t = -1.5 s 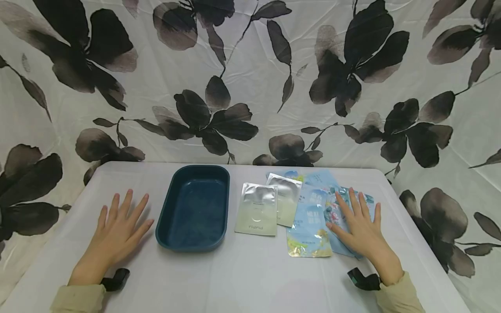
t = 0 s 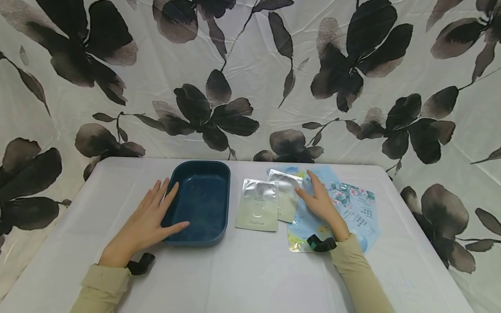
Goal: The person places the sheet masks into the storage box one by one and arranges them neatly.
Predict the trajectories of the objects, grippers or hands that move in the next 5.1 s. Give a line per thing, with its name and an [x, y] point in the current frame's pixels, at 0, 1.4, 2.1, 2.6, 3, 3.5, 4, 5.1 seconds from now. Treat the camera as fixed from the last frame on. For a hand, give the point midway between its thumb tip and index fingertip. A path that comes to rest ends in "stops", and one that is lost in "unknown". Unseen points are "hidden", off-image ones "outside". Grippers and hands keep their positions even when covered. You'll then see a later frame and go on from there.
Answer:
pale green and silver mask packet: [258, 205] [257, 205] [253, 204] [253, 202] [253, 200] [251, 195] [249, 189] [252, 169]
right hand: [294, 178] [255, 203] [250, 205] [251, 201] [252, 198] [253, 194] [251, 188] [256, 170]

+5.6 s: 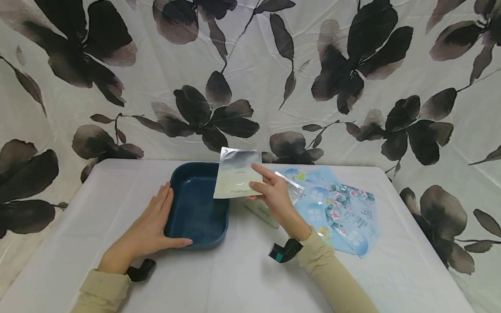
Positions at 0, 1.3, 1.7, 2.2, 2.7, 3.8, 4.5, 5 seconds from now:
pale green and silver mask packet: [238, 173] [197, 199] [195, 206] stops
right hand: [245, 173] [201, 193] [195, 206] [189, 204] [204, 188] [281, 149] [297, 168] [282, 181]

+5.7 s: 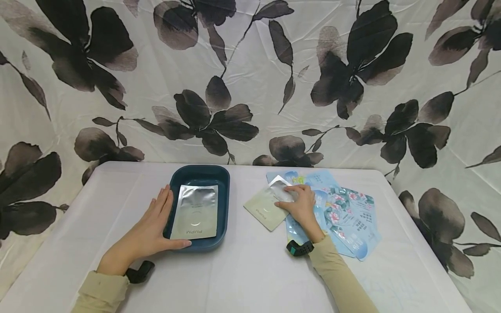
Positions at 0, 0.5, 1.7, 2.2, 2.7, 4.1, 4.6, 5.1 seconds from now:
pale green and silver mask packet: [272, 203] [271, 203] [268, 202] [260, 198] [255, 187] [194, 209] stops
right hand: [272, 195] [274, 195] [273, 190] [264, 184] [259, 174] [197, 186] [197, 191] [188, 200]

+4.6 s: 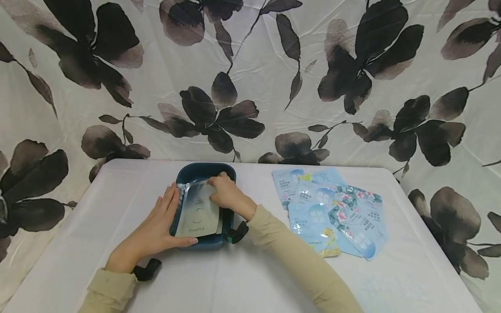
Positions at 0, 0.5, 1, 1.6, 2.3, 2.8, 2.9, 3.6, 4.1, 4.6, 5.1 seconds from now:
right hand: [202, 189] [193, 198] [194, 193] [209, 190] [268, 182] [304, 190] [310, 191] [308, 213] [309, 217] [309, 217] [308, 209]

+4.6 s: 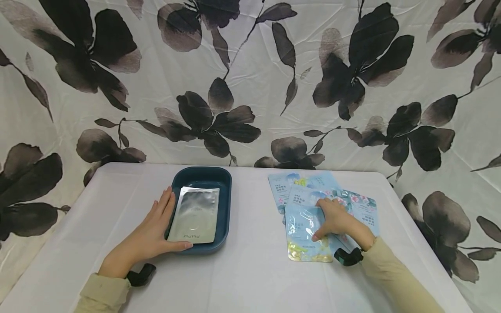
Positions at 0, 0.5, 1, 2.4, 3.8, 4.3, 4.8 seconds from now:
blue mask packet with yellow flowers: [308, 227] [306, 227] [306, 228] [270, 205] [203, 203] [194, 211] [195, 214]
right hand: [305, 221] [304, 213] [302, 219] [272, 195] [211, 192] [201, 200] [199, 196]

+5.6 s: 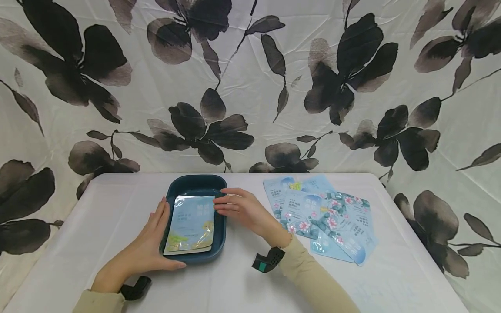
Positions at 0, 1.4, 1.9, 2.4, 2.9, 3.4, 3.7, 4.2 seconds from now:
blue mask packet with pink flowers: [301, 214] [301, 214] [301, 214] [301, 215] [298, 215] [286, 218] [278, 220] [264, 218]
right hand: [218, 193] [306, 191] [293, 199] [294, 200] [291, 202] [280, 203] [273, 205] [264, 207]

